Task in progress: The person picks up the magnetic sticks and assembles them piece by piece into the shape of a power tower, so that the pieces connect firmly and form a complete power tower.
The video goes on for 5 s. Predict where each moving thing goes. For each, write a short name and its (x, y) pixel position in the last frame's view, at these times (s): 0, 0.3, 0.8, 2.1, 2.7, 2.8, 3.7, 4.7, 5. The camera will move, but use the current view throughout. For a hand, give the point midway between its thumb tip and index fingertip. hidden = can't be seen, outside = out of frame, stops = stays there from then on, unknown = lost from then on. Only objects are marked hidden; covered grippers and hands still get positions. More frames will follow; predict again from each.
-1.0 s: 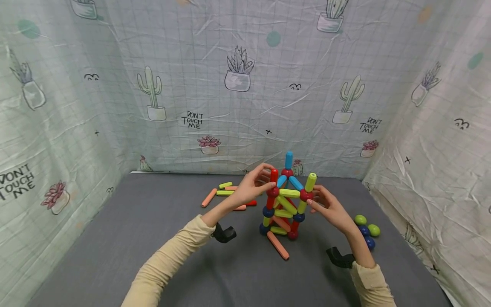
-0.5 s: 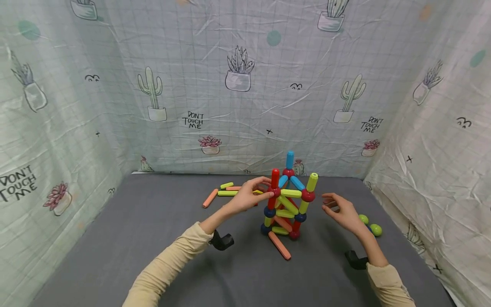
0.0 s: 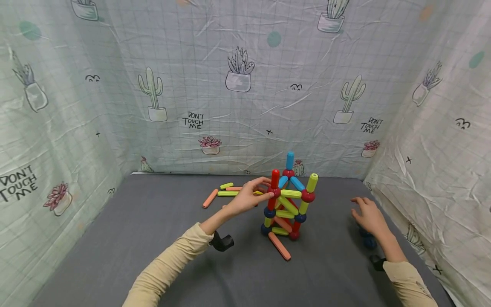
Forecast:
green magnetic ball: (361, 219) (361, 219) (360, 219) (292, 146) (293, 148) stops
right hand: (351, 206) (355, 212) (358, 218) (289, 146) (291, 148) (293, 149) (364, 204) (359, 233) (358, 230)

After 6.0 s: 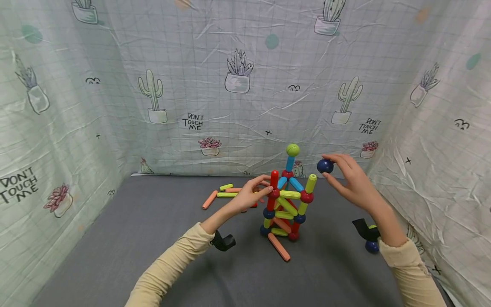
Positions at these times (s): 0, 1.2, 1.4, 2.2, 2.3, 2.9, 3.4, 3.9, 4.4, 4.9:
dark blue magnetic ball: (325, 166) (315, 169) stops
green magnetic ball: (373, 228) (373, 228) (373, 228) (373, 228) (373, 228) (375, 230) (369, 223) (354, 179) (311, 150) (276, 161)
right hand: (322, 167) (332, 186) (341, 193) (370, 222) (372, 226) (373, 233) (369, 223) (352, 182) (310, 152) (276, 166)

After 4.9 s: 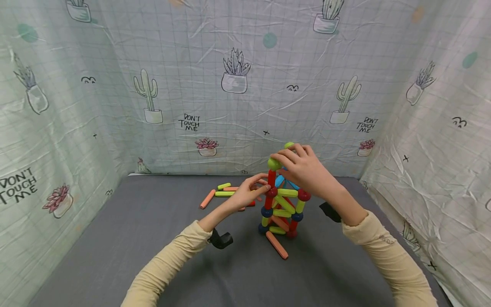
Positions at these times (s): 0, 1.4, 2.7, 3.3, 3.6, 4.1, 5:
long orange magnetic stick: (276, 245) (276, 245) hidden hidden (275, 226) (297, 181) (289, 179)
left hand: (268, 182) (269, 183) (269, 184) (269, 184) (270, 184) (269, 184) (267, 170)
right hand: (274, 168) (268, 217) (269, 239) (270, 239) (274, 231) (289, 185) (282, 173)

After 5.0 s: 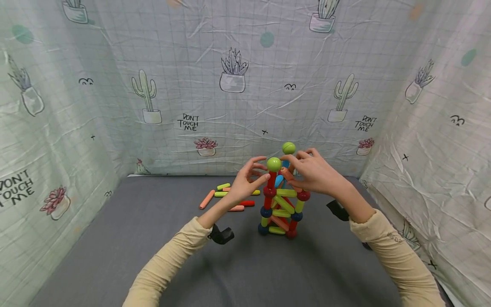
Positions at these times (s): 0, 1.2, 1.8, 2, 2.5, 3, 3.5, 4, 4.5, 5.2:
green magnetic ball: (288, 148) (288, 148) (288, 148) (288, 148) (299, 149) (308, 165) (301, 170) stops
dark blue magnetic ball: hidden (314, 167) (311, 168) (311, 168) (310, 171) (275, 172) (263, 168) stops
green magnetic ball: (274, 165) (274, 165) (274, 165) (274, 165) (275, 159) (278, 151) stops
long orange magnetic stick: (288, 177) (290, 180) (290, 180) (290, 180) (288, 179) (277, 164) (272, 171) stops
long orange magnetic stick: (235, 208) (235, 208) (235, 208) (235, 208) (235, 208) (235, 208) (235, 208) (235, 208) (236, 210) (237, 173)
left hand: (266, 168) (265, 183) (268, 191) (268, 191) (267, 185) (265, 175) (255, 178) (238, 193) (233, 209) (231, 173)
right hand: (281, 171) (312, 163) (314, 168) (310, 179) (308, 188) (279, 200) (276, 199) (305, 187) (297, 188) (293, 188)

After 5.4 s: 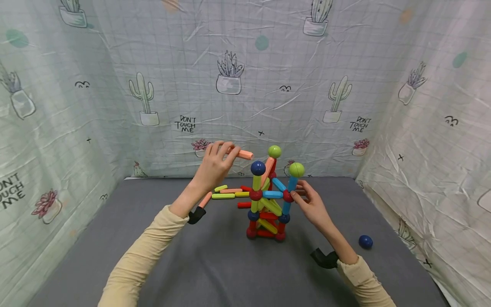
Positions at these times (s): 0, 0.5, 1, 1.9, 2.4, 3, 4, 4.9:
magnetic stick tower: (270, 206) (270, 206) (270, 206) (270, 205) (270, 204) (266, 203) (261, 201) (261, 202)
green magnetic ball: (297, 170) (297, 170) (297, 170) (297, 170) (295, 172) (266, 172) (247, 167) (247, 167)
dark blue magnetic ball: (258, 168) (258, 168) (258, 168) (258, 166) (258, 162) (257, 151) stops
green magnetic ball: (275, 151) (275, 151) (275, 151) (275, 151) (280, 151) (289, 158) (283, 164) (283, 164)
long orange magnetic stick: (240, 153) (279, 172) (281, 182) (274, 181) (273, 180) (258, 171) (256, 165) (256, 165)
left hand: (236, 154) (274, 171) (277, 181) (262, 178) (254, 189) (250, 177) (211, 192) (199, 191)
right hand: (290, 188) (289, 187) (290, 188) (290, 190) (291, 193) (270, 200) (283, 189) (282, 185)

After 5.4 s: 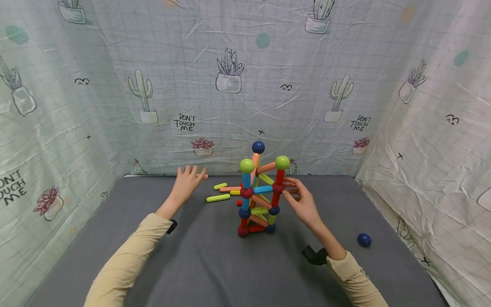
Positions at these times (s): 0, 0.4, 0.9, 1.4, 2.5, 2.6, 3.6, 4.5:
magnetic stick tower: (261, 200) (260, 201) (261, 201) (261, 202) (263, 203) (263, 203) (275, 199) (275, 198)
green magnetic ball: (246, 166) (246, 166) (246, 166) (246, 166) (246, 166) (250, 168) (265, 163) (265, 163)
dark blue magnetic ball: (259, 148) (259, 148) (259, 148) (259, 148) (259, 148) (259, 149) (276, 147) (276, 147)
green magnetic ball: (282, 163) (282, 163) (282, 163) (282, 163) (282, 163) (284, 164) (299, 162) (299, 162)
long orange magnetic stick: (266, 168) (266, 168) (266, 168) (266, 168) (266, 168) (269, 169) (284, 167) (284, 167)
long orange magnetic stick: (255, 165) (255, 165) (255, 165) (255, 165) (255, 165) (258, 162) (273, 159) (273, 159)
long orange magnetic stick: (199, 176) (248, 147) (271, 173) (266, 179) (266, 179) (266, 179) (280, 176) (280, 176)
left hand: (198, 173) (245, 149) (266, 171) (265, 172) (247, 196) (248, 197) (252, 189) (233, 201)
right hand: (282, 185) (280, 186) (281, 186) (281, 185) (282, 188) (282, 188) (295, 186) (295, 186)

